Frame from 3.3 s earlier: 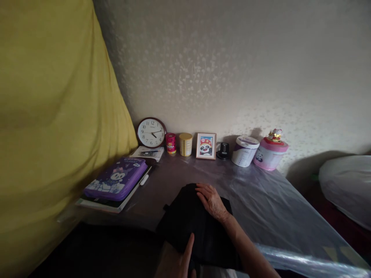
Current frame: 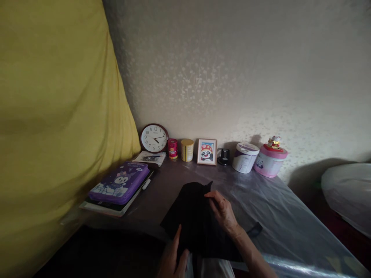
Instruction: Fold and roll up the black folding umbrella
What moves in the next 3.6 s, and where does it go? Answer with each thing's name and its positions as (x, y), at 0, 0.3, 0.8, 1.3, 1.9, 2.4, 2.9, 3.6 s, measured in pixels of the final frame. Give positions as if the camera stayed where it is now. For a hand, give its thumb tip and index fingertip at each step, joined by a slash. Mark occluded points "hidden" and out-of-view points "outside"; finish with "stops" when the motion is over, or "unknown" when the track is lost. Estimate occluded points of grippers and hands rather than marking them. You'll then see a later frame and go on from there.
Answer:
left hand: (182, 247)/(178, 228) (185, 252)/(181, 233) (184, 254)/(176, 227) (182, 258)/(194, 235) (185, 254)/(187, 230) (184, 255)/(184, 230) (182, 252)/(180, 229) (181, 249)/(180, 229)
right hand: (211, 200)/(205, 198) (195, 196)/(189, 194) (188, 196)/(183, 195) (185, 195)/(181, 195) (189, 203)/(185, 203) (190, 192)/(187, 191) (217, 192)/(212, 190) (228, 220)/(220, 223)

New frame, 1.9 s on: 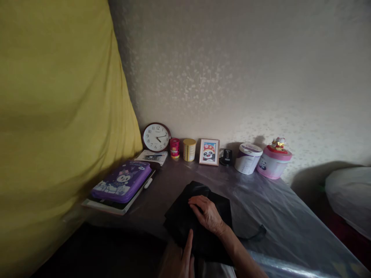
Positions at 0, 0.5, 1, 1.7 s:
left hand: (187, 255)/(189, 232) (185, 256)/(185, 231) (184, 253)/(182, 231) (183, 251)/(182, 230)
right hand: (191, 204)/(187, 204) (193, 193)/(189, 191) (220, 193)/(215, 191) (231, 223)/(223, 225)

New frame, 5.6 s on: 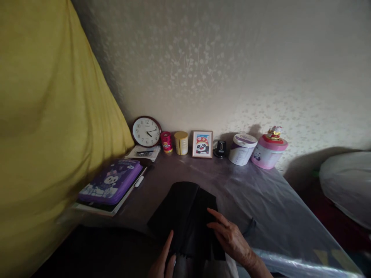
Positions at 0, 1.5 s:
right hand: (218, 227)/(207, 227) (176, 201)/(172, 202)

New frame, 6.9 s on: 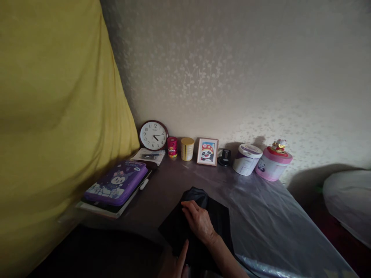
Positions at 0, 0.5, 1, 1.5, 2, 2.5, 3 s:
right hand: (185, 208)/(181, 206) (197, 201)/(192, 197) (194, 197)/(190, 194) (184, 211)/(181, 212) (229, 209)/(222, 205) (233, 239)/(220, 234) (208, 213)/(201, 211)

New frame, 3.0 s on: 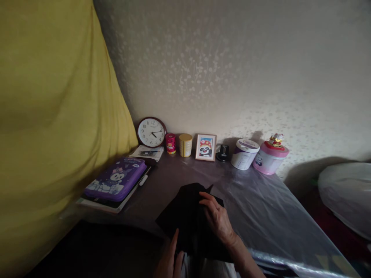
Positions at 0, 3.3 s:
right hand: (206, 206)/(199, 205) (203, 189)/(199, 187)

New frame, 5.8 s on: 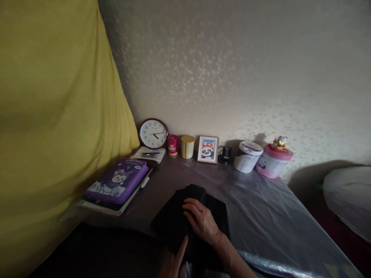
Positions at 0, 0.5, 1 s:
right hand: (187, 212)/(181, 209) (194, 196)/(190, 192) (209, 192)/(204, 190)

